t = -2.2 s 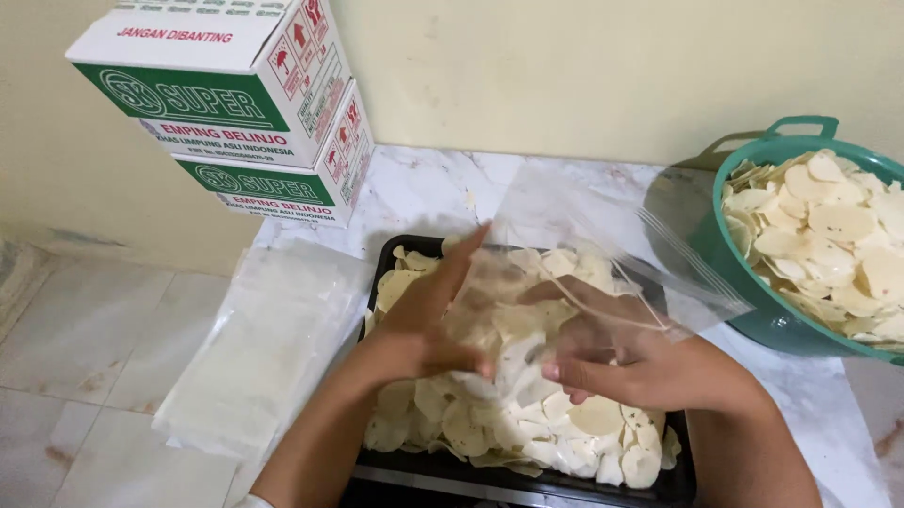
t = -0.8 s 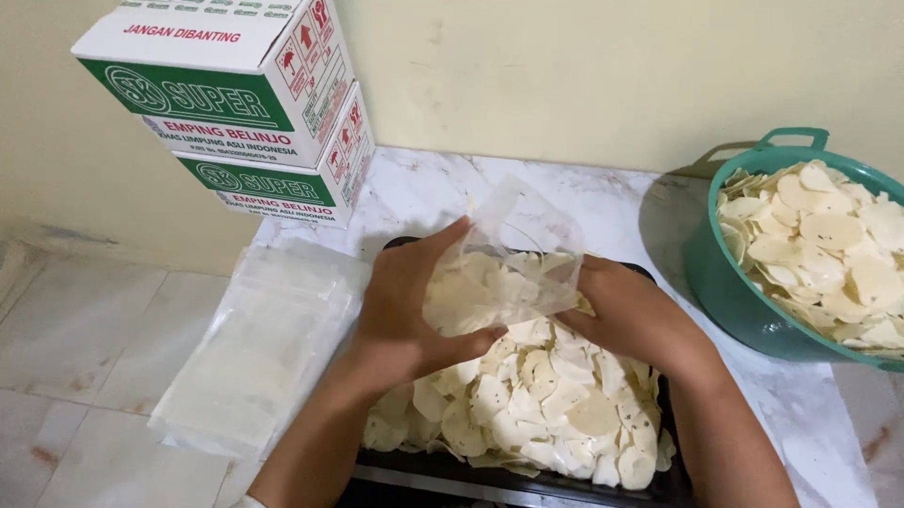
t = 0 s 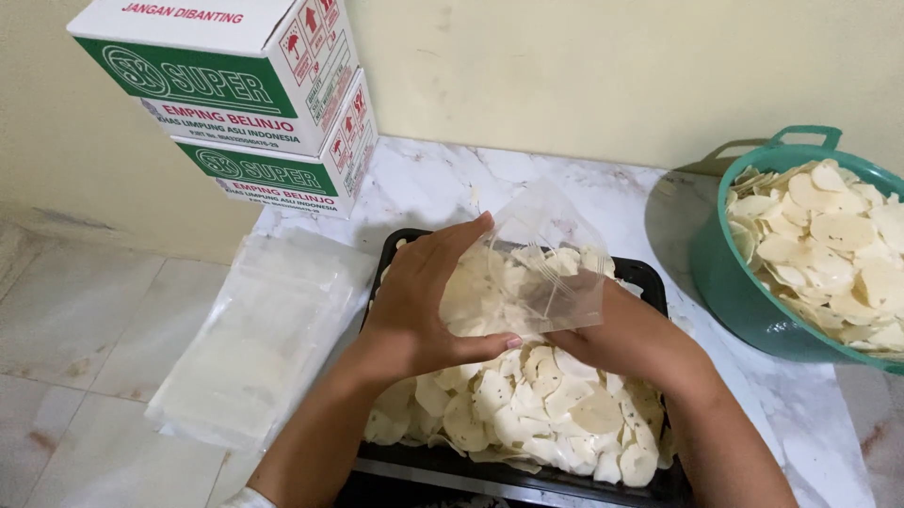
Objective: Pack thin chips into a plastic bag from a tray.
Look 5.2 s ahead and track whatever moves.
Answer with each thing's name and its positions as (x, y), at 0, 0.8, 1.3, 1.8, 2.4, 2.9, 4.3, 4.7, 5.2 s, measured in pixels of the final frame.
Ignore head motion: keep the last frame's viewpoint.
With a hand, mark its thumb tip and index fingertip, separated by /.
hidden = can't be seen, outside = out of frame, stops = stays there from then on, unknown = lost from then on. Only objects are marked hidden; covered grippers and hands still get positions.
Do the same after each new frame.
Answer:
clear plastic zip bag: (520, 271) (522, 272) (523, 272) (535, 280) (534, 279) (532, 280) (537, 272) (542, 249) (555, 243)
handful of thin pale chips: hidden hidden hidden (681, 241) (610, 263) (578, 270) hidden hidden hidden
left hand: (510, 344)/(488, 220) (514, 342)/(492, 224) (512, 343)/(492, 225) (522, 359)/(509, 239) (522, 359)/(508, 237) (525, 362)/(511, 239) (479, 282)/(494, 241) (475, 276)/(485, 260) (486, 283)/(494, 280)
right hand: (547, 329)/(544, 319) (532, 338)/(536, 313) (564, 314)/(552, 296) (667, 241)/(685, 255) (616, 278)/(612, 257) (600, 289)/(599, 267) (666, 260)/(673, 272) (603, 274)/(595, 225) (579, 305)/(581, 321)

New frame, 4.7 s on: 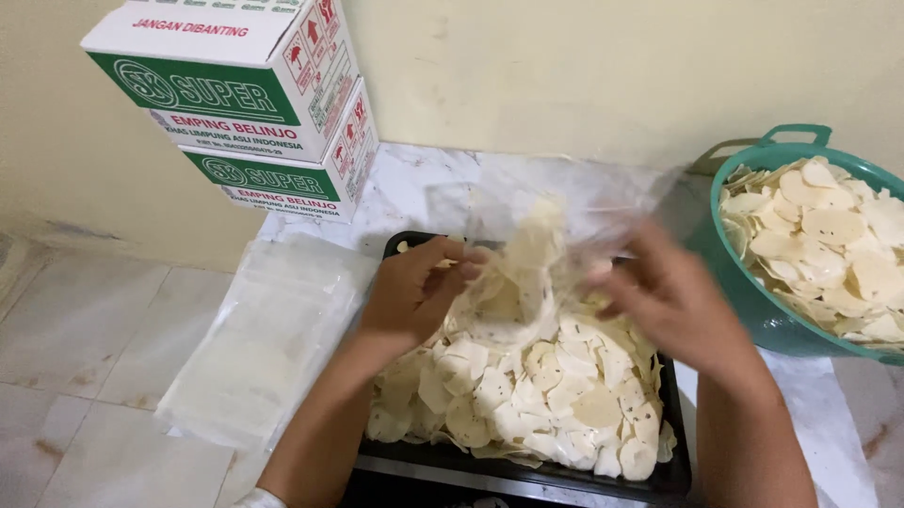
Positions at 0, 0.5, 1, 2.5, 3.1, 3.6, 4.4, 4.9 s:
left hand: (473, 275)/(482, 259) (483, 281)/(491, 279) (465, 267)/(471, 275) (494, 339)/(456, 196) (516, 363)/(447, 194) (499, 341)/(462, 204) (503, 345)/(467, 205) (501, 348)/(475, 210)
right hand: (595, 270)/(588, 224) (574, 301)/(576, 316) (578, 301)/(577, 317) (566, 311)/(538, 301) (531, 353)/(528, 341) (600, 359)/(579, 319) (580, 322)/(565, 297) (590, 297)/(573, 267)

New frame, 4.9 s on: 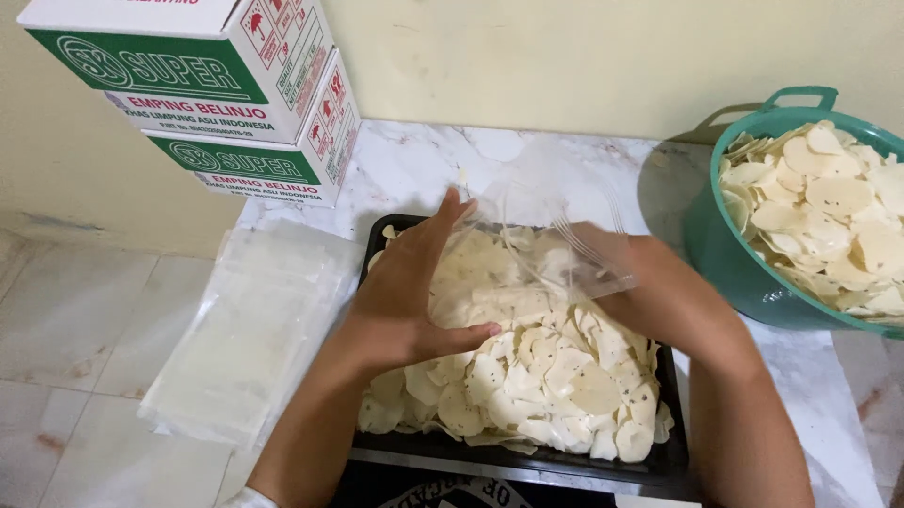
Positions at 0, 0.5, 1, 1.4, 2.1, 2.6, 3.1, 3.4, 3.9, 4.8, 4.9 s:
clear plastic zip bag: (523, 247) (539, 271) (540, 271) (539, 272) (509, 245) (494, 242) (527, 217) (519, 210) (505, 224) (503, 231) (502, 238)
handful of thin pale chips: hidden (683, 223) (627, 247) (603, 260) hidden hidden hidden hidden hidden hidden hidden
left hand: (489, 338)/(456, 193) (492, 357)/(488, 218) (491, 354)/(488, 223) (491, 354)/(491, 225) (511, 320)/(461, 200) (430, 241)/(454, 219) (465, 265)/(486, 240) (454, 257)/(478, 234) (447, 261)/(471, 229) (440, 251)/(464, 237) (443, 251)/(449, 204)
right hand: (582, 281)/(564, 250) (695, 238)/(724, 184) (642, 254)/(663, 236) (644, 253)/(661, 248) (521, 327)/(516, 262) (565, 269)/(564, 175) (537, 282)/(532, 304) (581, 258)/(573, 234) (559, 274)/(544, 264) (553, 267)/(530, 254) (547, 296)/(529, 273)

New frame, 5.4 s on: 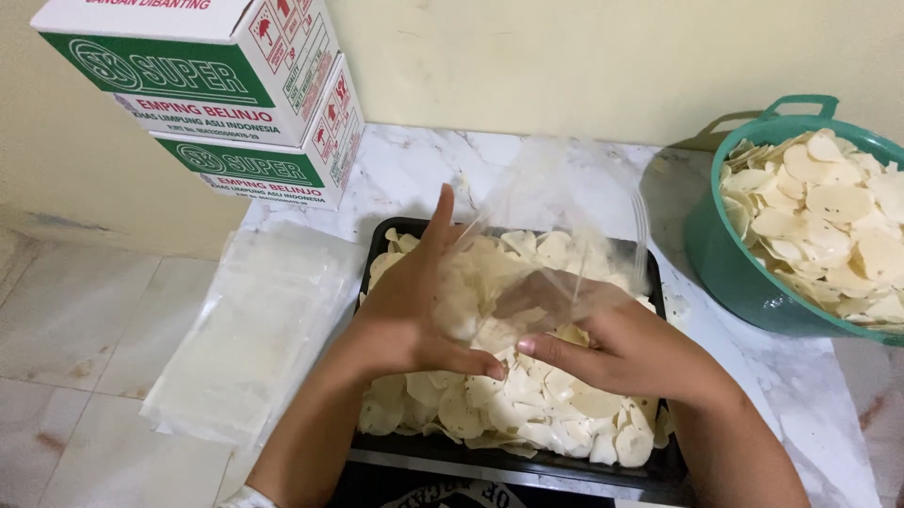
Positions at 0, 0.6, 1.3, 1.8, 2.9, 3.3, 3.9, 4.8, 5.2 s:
clear plastic zip bag: (530, 254) (528, 245) (524, 242) (532, 271) (529, 248) (517, 242) (522, 237) (519, 240) (534, 266)
handful of thin pale chips: hidden hidden (601, 254) (627, 260) hidden hidden hidden hidden hidden
handful of thin pale chips: hidden hidden hidden hidden hidden hidden hidden (572, 258) (689, 193)
left hand: (493, 382)/(448, 188) (481, 340)/(442, 185) (479, 327)/(455, 215) (474, 347)/(480, 238) (484, 332)/(467, 216) (481, 326)/(451, 210) (484, 324)/(454, 211) (483, 327)/(459, 215) (479, 346)/(482, 239)
right hand: (523, 346)/(509, 322) (568, 378)/(524, 325) (626, 259)/(604, 248) (640, 259)/(632, 223) (660, 243)/(673, 183) (618, 230)/(604, 228) (546, 315)/(529, 286) (570, 255)/(570, 207) (708, 188)/(763, 133)

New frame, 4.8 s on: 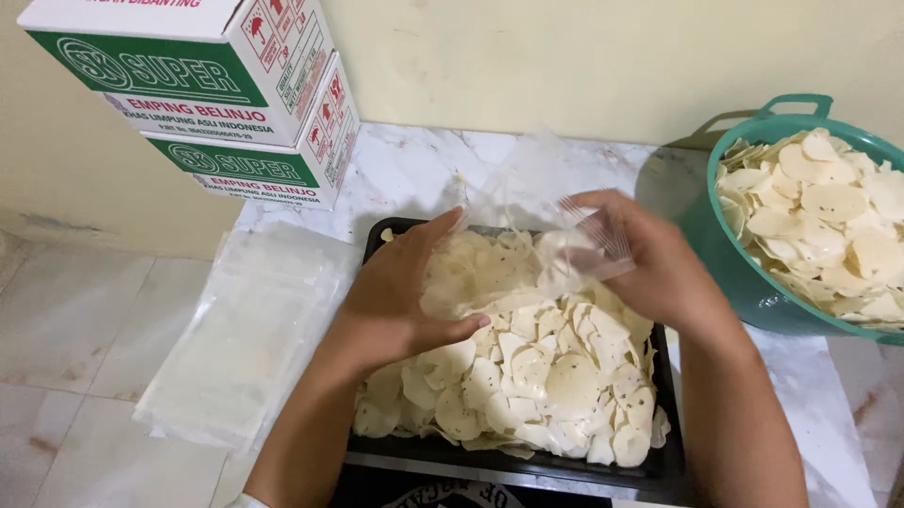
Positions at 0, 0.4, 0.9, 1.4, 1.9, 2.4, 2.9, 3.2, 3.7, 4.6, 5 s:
clear plastic zip bag: (516, 240) (530, 267) (527, 266) (525, 267) (506, 240) (497, 319) (525, 324) (522, 316) (520, 311) (525, 287) (504, 288)
handful of thin pale chips: (568, 258) (685, 193) (645, 223) hidden hidden hidden hidden hidden hidden hidden hidden
left hand: (479, 328)/(455, 215) (476, 347)/(478, 239) (475, 343)/(472, 232) (482, 349)/(473, 229) (509, 324)/(436, 201) (441, 356)/(480, 296) (510, 357)/(510, 279) (437, 339)/(451, 268) (458, 339)/(490, 320) (425, 335)/(451, 268) (537, 426)/(530, 329)
right hand: (567, 255)/(566, 207) (703, 188)/(759, 133) (659, 228)/(669, 206) (606, 260)/(591, 238) (588, 298)/(589, 232) (553, 356)/(525, 315) (570, 355)/(531, 343) (601, 342)/(576, 289) (596, 354)/(579, 285) (581, 348)/(565, 320) (565, 353)/(540, 327)

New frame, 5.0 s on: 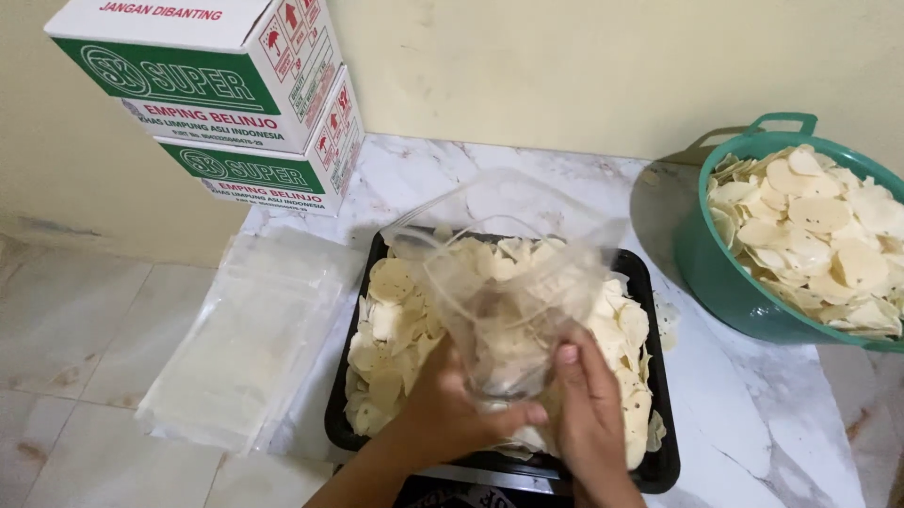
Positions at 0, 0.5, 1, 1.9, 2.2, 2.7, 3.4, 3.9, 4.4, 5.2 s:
clear plastic zip bag: (506, 289) (502, 290) (516, 308) (473, 266) (486, 264) (491, 277) (505, 299) (514, 306) (508, 285) (495, 264)
handful of thin pale chips: hidden hidden hidden hidden (580, 309) (581, 276) (647, 255) (608, 316) hidden hidden
left hand: (537, 420)/(530, 327) (508, 406)/(491, 317) (495, 402)/(477, 305) (453, 376)/(426, 287) (448, 378)/(419, 286) (441, 383)/(424, 301) (444, 395)/(436, 311) (446, 397)/(437, 312) (504, 421)/(486, 248) (479, 368)/(464, 241)
right hand: (563, 353)/(539, 329) (590, 367)/(614, 285) (491, 406)/(522, 343) (563, 341)/(563, 308) (562, 307)/(556, 299) (595, 295)/(584, 259) (652, 252)/(656, 242) (668, 263)/(602, 231) (498, 375)/(487, 278) (594, 406)/(573, 346)

